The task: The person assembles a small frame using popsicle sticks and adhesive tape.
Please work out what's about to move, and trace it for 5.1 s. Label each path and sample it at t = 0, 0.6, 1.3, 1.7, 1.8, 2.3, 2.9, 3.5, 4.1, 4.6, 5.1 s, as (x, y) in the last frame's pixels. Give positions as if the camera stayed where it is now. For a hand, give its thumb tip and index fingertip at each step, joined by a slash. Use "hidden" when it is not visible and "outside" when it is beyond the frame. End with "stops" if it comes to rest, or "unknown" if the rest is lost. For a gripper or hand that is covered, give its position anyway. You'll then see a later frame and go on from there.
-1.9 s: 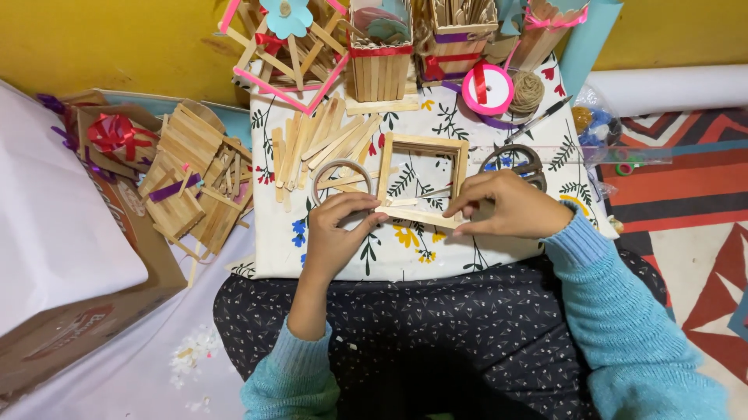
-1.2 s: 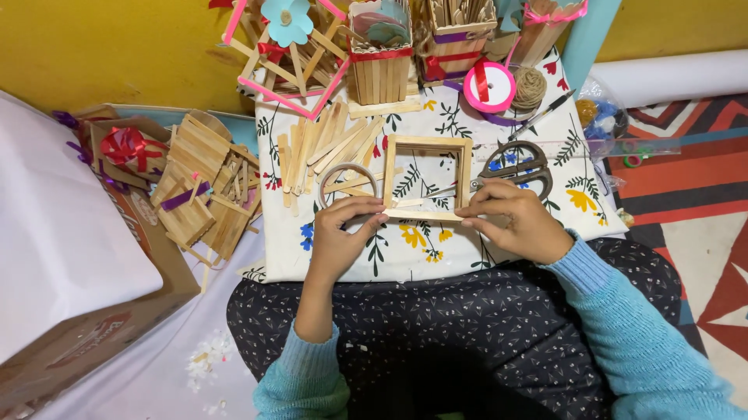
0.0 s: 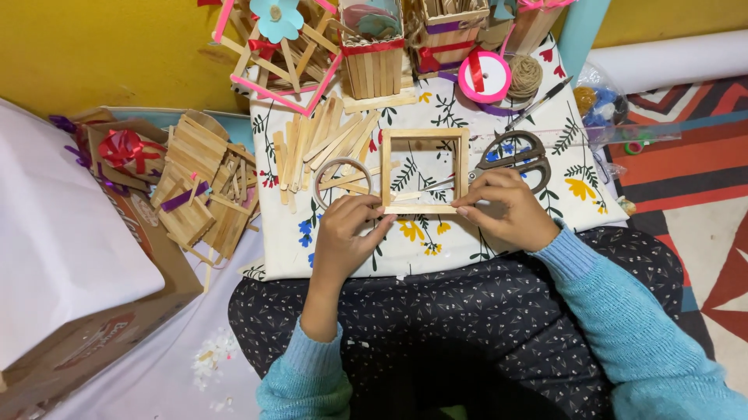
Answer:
square popsicle stick frame: (425, 171) (419, 174) (419, 167) (423, 172) (422, 173) (424, 161) (424, 157) (432, 151) stops
roll of white tape: (342, 184) (342, 184) (342, 184) (342, 184) (342, 184) (336, 189) (349, 195) (318, 215) (323, 217) (282, 203) (385, 216)
dark metal scissors: (499, 166) (490, 176) (490, 165) (512, 179) stops
wooden popsicle stick: (422, 210) (421, 213) (427, 206) (424, 208) (423, 208) (426, 194) hidden hidden hidden hidden hidden
wooden popsicle stick: hidden hidden hidden hidden hidden hidden hidden hidden hidden (406, 219) (419, 201)
left hand: (392, 214)/(383, 214) (394, 215)/(384, 208) (397, 213)/(389, 207) (400, 212)/(395, 207) (398, 211)/(395, 210) (362, 211)/(360, 198) (378, 220)/(379, 214) (353, 222)/(335, 239) (366, 226)/(346, 238) (306, 221)/(322, 209) (405, 233)/(411, 227)
right hand: (461, 212)/(458, 206) (474, 196)/(475, 162) (479, 165)/(480, 155) (458, 195)/(453, 159) (453, 200)/(441, 164) (449, 197)/(454, 184) (400, 214)/(391, 179) (379, 169)/(375, 158) (339, 160)/(341, 154) (425, 218)/(425, 215) (428, 208)/(417, 195)

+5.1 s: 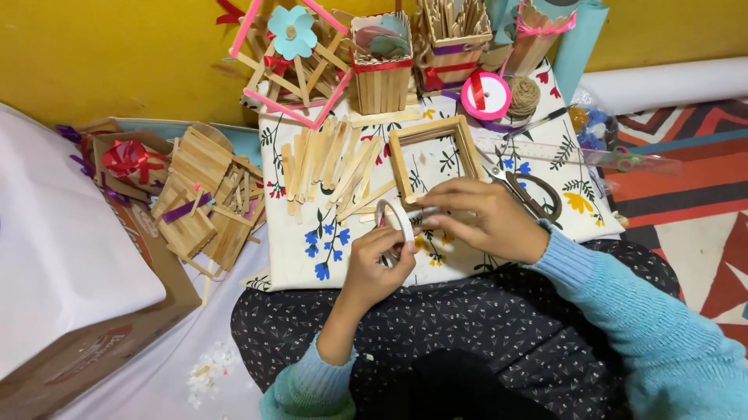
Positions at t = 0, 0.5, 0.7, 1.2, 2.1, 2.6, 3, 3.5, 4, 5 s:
roll of white tape: (394, 225) (389, 223) (388, 221) (390, 222) (400, 229) (400, 227) (376, 215) (369, 212) stops
dark metal scissors: (520, 190) (520, 190) (502, 186) (527, 179) (484, 225) (488, 215) (506, 203) (523, 197) stops
wooden popsicle stick: (425, 212) (439, 222) (444, 226) (444, 226) (444, 226) (444, 226) (444, 226) (436, 233) (409, 224) (402, 224)
left hand: (412, 242)/(417, 238) (401, 235)/(381, 200) (393, 234)/(396, 216) (392, 236)/(393, 217) (402, 240)/(403, 218) (400, 239)/(396, 216) (391, 235)/(391, 207) (391, 226)/(394, 208) (413, 229)/(397, 196) (374, 223)/(380, 233)
right hand: (434, 219)/(424, 207) (425, 230)/(401, 210) (500, 206)/(497, 187) (531, 202)/(549, 180) (478, 254)/(480, 208) (501, 231)/(487, 196) (516, 220)/(509, 193) (456, 229)/(458, 223) (429, 241)/(426, 233) (427, 229)/(415, 195)

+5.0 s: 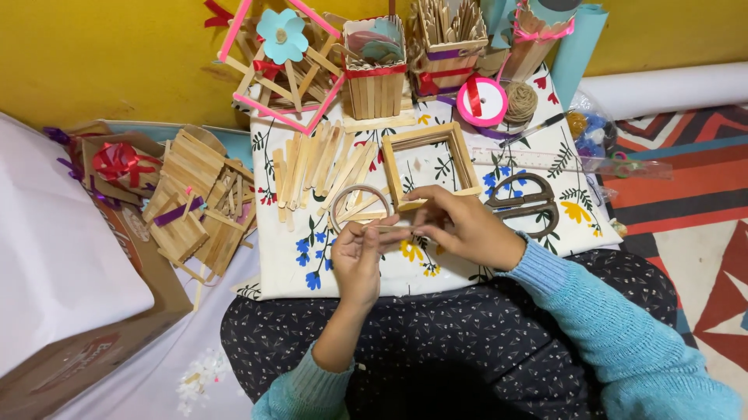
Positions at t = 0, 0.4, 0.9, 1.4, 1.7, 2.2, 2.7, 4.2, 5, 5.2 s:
wooden popsicle stick: (395, 229) (427, 223) (429, 192) (435, 189) (433, 186) (438, 190) (419, 224) (421, 218) (415, 252) (437, 258)
left hand: (369, 226)/(375, 236) (410, 240)/(411, 242) (397, 224)/(407, 225) (394, 226)/(404, 230) (392, 224)/(401, 227) (395, 224)/(404, 224) (406, 227)/(409, 222) (407, 224)/(408, 219) (381, 236)/(375, 222) (384, 233)/(383, 227)
right hand: (422, 233)/(409, 198) (450, 198)/(441, 185) (426, 234)/(429, 233) (421, 222)/(428, 210) (424, 224)/(423, 217) (426, 230)/(424, 224) (424, 227)/(422, 223) (418, 225)/(427, 223) (420, 242)/(426, 236) (413, 237)/(408, 215)

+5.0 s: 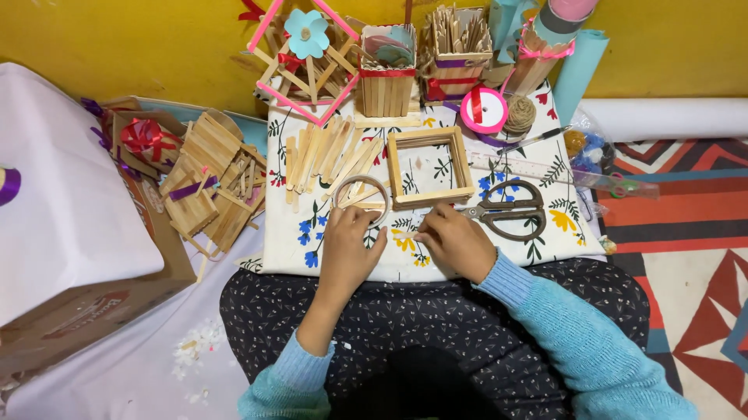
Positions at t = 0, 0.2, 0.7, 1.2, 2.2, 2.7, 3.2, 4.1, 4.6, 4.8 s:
roll of white tape: (361, 202) (370, 205) (383, 217) (381, 220) (395, 224) (395, 224) (389, 220) (392, 223) (353, 203) (350, 206)
dark metal scissors: (494, 211) (494, 211) (494, 211) (493, 217) (473, 228) (470, 225) (504, 220) (527, 208) stops
wooden popsicle stick: (408, 234) (427, 232) (427, 232) (427, 232) (427, 232) (427, 232) (427, 232) (427, 232) (427, 232) (448, 231)
left hand: (383, 228)/(378, 215) (385, 225)/(385, 220) (398, 232)/(378, 209) (388, 230)/(383, 214) (397, 239)/(397, 214) (397, 238)/(397, 215) (388, 237)/(381, 205) (399, 245)/(397, 203) (392, 223)/(403, 208) (424, 232)/(425, 218)
right hand: (419, 239)/(425, 234) (412, 232)/(410, 210) (434, 224)/(413, 199) (502, 228)/(498, 205) (465, 250)/(484, 220) (469, 246)/(479, 211) (514, 228)/(512, 208) (424, 227)/(424, 222) (466, 234)/(458, 216) (462, 235)/(452, 208)

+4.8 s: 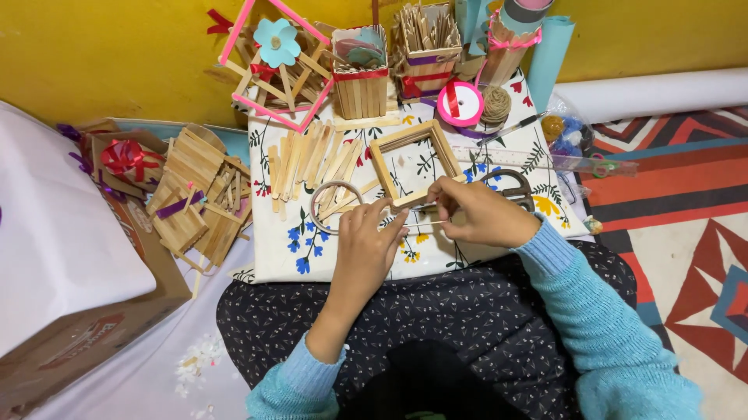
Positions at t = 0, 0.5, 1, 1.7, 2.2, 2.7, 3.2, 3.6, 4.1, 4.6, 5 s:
wooden popsicle stick: (422, 224) (388, 225) (392, 214) (427, 203) (411, 207) (411, 209) (416, 207) (403, 198) (401, 204) (384, 211) (385, 209)
left hand: (408, 227)/(408, 213) (397, 229)/(382, 215) (411, 216)/(405, 217) (397, 210)/(398, 206) (399, 211)/(404, 210) (402, 213)/(406, 208) (401, 213)/(404, 208) (369, 208)/(371, 207) (365, 206)/(367, 207) (408, 214)/(410, 212) (407, 214)/(406, 212)
right hand: (446, 227)/(434, 201) (456, 197)/(442, 160) (424, 215)/(419, 184) (451, 191)/(450, 171) (409, 212)/(415, 212) (414, 214)/(417, 210) (412, 213)/(431, 217) (427, 199)/(431, 186) (433, 202)/(429, 196) (424, 212)/(416, 198) (423, 213)/(418, 203)

